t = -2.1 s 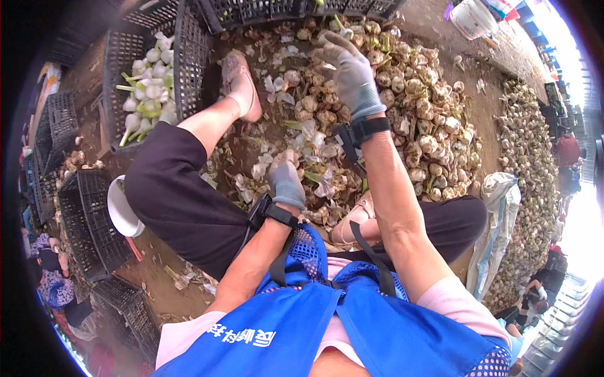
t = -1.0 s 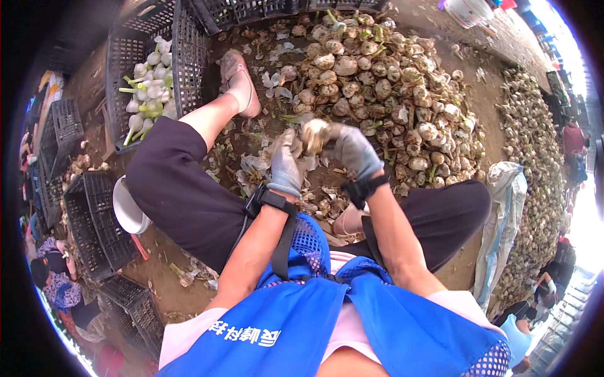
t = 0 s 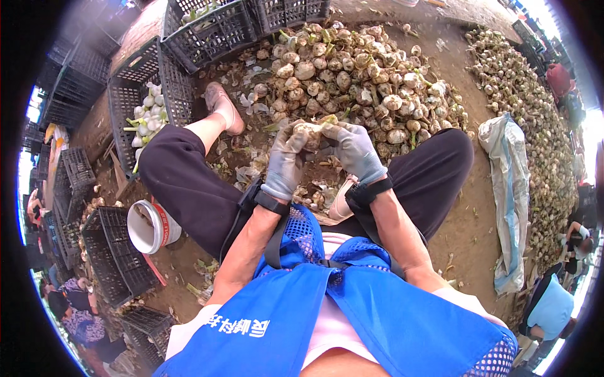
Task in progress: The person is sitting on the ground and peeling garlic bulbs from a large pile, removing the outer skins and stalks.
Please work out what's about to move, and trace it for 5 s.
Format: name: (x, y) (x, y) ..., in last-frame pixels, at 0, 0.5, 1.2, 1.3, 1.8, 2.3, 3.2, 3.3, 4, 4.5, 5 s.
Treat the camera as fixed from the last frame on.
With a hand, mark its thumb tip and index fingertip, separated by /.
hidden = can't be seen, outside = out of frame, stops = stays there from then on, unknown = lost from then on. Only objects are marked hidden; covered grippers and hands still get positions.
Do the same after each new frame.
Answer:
large garlic bulb: (310, 135) (303, 135) (307, 130) (306, 129) (306, 131) (286, 134) (299, 139) (297, 139) (283, 136) (298, 138) (296, 151)
left hand: (303, 133)/(302, 122) (305, 132)/(297, 122) (302, 124)/(304, 119) (302, 125)/(303, 119) (302, 128)/(300, 120) (268, 115)/(290, 117) (287, 120)/(298, 120) (283, 120)/(295, 119) (264, 123)/(280, 119) (288, 124)/(299, 119) (285, 132)/(297, 133)
right hand: (328, 126)/(320, 128) (321, 138)/(314, 135) (320, 140)/(313, 131) (320, 142)/(312, 135) (318, 151)/(310, 145) (369, 130)/(362, 120) (319, 153)/(315, 150) (318, 154)/(313, 150) (311, 157)/(315, 153) (333, 140)/(331, 133) (313, 159)/(317, 163)

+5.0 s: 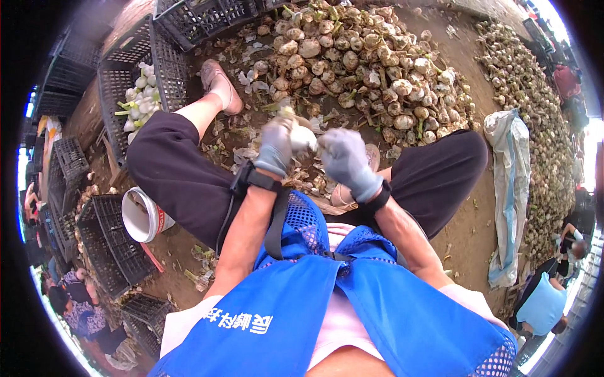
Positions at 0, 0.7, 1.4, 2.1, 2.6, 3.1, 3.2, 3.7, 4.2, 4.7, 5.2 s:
large garlic bulb: (301, 138) (313, 119) (322, 137) (290, 117) (282, 124) (174, 64) (134, 72) hidden hidden hidden hidden
small garlic bulb: hidden hidden hidden hidden hidden hidden hidden (298, 112) (305, 114) (314, 118) (314, 112)
left hand: (290, 116)/(303, 119) (316, 125)/(316, 103) (313, 118)/(328, 120) (270, 104)/(284, 100) (262, 117)/(274, 113) (258, 131)/(269, 124) (264, 131)/(273, 129) (281, 121)/(282, 117) (293, 110)/(303, 100) (300, 112)/(312, 103) (317, 112)/(315, 99)
right hand: (321, 148)/(325, 153) (341, 119)/(343, 110) (333, 123)/(331, 118) (322, 142)/(323, 127) (310, 137)/(302, 118) (217, 86)/(212, 81) (240, 95)/(242, 95) (310, 97)/(309, 100) (322, 102)/(317, 102) (329, 107)/(323, 107) (332, 112)/(328, 106)

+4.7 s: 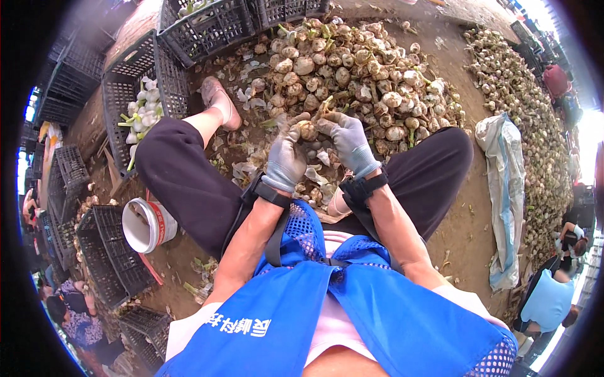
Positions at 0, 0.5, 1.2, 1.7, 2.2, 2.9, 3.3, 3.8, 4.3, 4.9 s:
small garlic bulb: (309, 130) (309, 125) (300, 129) (306, 128) (296, 130) (308, 142) (317, 135) (305, 129) (304, 136) (301, 136)
left hand: (296, 125)/(307, 117) (311, 124)/(310, 112) (284, 116)/(299, 123) (308, 122)/(308, 119) (284, 117)/(304, 122) (299, 128)/(310, 132) (300, 118)/(320, 126) (292, 119)/(300, 114) (300, 123)/(305, 122) (294, 123)/(299, 120)
right hand: (322, 120)/(317, 120) (326, 124)/(321, 119) (327, 129)/(319, 127) (322, 131)/(317, 126) (338, 132)/(334, 126) (328, 134)/(324, 111) (341, 126)/(337, 107) (334, 130)/(329, 120) (322, 127)/(314, 124) (326, 141)/(322, 130)

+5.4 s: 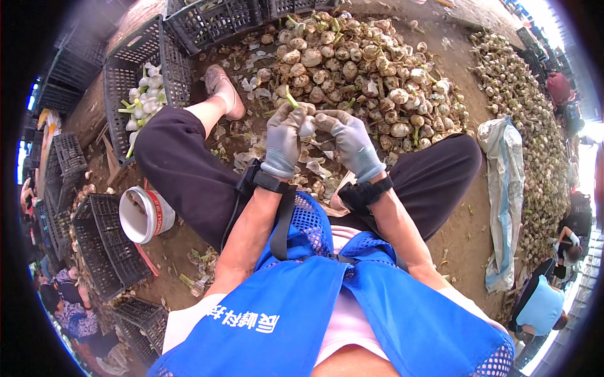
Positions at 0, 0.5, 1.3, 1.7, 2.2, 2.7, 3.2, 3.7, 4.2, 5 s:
small garlic bulb: (306, 125) (309, 127) (309, 139) hidden hidden hidden hidden hidden hidden hidden
garlic bulb with thick stalk: hidden hidden hidden hidden hidden hidden (286, 126) (309, 120) (308, 129) (313, 137)
left hand: (298, 108)/(306, 106) (306, 107)/(313, 109) (286, 121)/(297, 125) (280, 131)/(286, 131) (288, 140)/(292, 139) (283, 137)/(285, 137) (275, 123)/(271, 123) (301, 110)/(303, 101) (284, 108)/(309, 114) (295, 109)/(323, 123)
right hand: (324, 118)/(319, 116) (327, 122)/(320, 118) (307, 140)/(302, 130) (288, 25)/(279, 19) (287, 132)/(289, 120) (285, 121)/(292, 104) (301, 105)/(299, 99) (321, 112)/(316, 112) (326, 117)/(320, 116) (331, 137)/(323, 123)

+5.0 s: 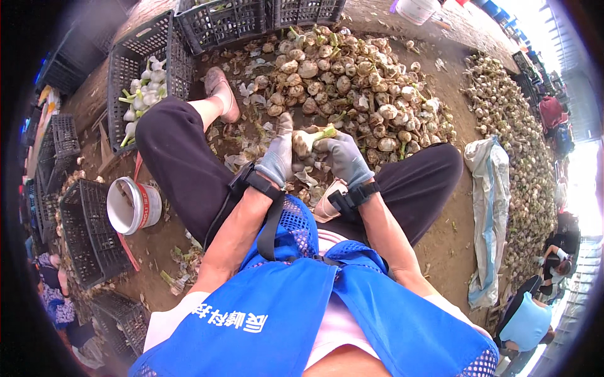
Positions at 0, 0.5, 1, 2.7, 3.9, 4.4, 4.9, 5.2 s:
garlic bulb with thick stalk: (303, 142) (308, 133) (303, 143) (300, 137) (295, 140) (133, 89) hidden hidden
garlic bulb with green stalk: hidden hidden hidden hidden hidden (292, 82) (292, 92) (293, 117)
left hand: (288, 114)/(314, 130) (300, 117)/(308, 125) (298, 119)/(310, 122) (291, 122)/(302, 121) (260, 137)/(269, 139) (277, 141)/(281, 140) (272, 126)/(281, 126) (282, 114)/(292, 107)
right hand: (319, 143)/(313, 130) (326, 140)/(318, 134) (344, 129)/(339, 129) (319, 129)/(314, 124) (281, 139)/(278, 131) (286, 90)/(300, 84) (289, 93)/(299, 88) (311, 114)/(308, 107)

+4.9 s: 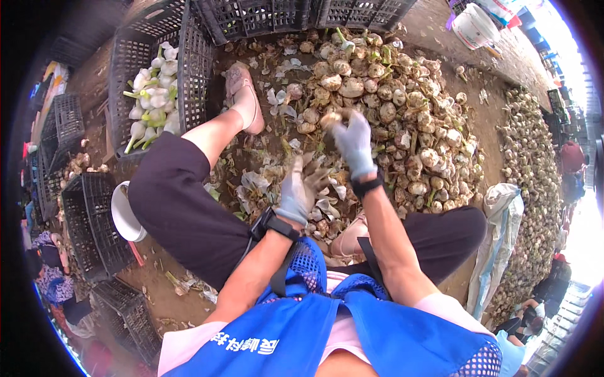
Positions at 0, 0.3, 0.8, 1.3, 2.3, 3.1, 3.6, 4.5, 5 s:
garlic bulb with green stalk: (331, 121) (333, 168) (343, 186) (343, 188) (345, 188) (343, 189) (339, 192) (322, 177) (320, 174)
left hand: (303, 160)/(314, 160) (320, 162)/(332, 152) (335, 177)/(343, 167) (341, 183)/(348, 176) (336, 172)/(345, 179) (339, 172)/(352, 172) (336, 173)/(349, 176) (303, 151)/(323, 163) (305, 148)/(321, 159)
right hand: (329, 122)/(340, 116) (355, 172)/(352, 160) (363, 187)/(359, 181) (360, 190)/(359, 182) (363, 195)/(358, 187) (380, 193)/(376, 181) (372, 171)/(370, 166) (346, 181)/(344, 171) (342, 187)/(337, 178)

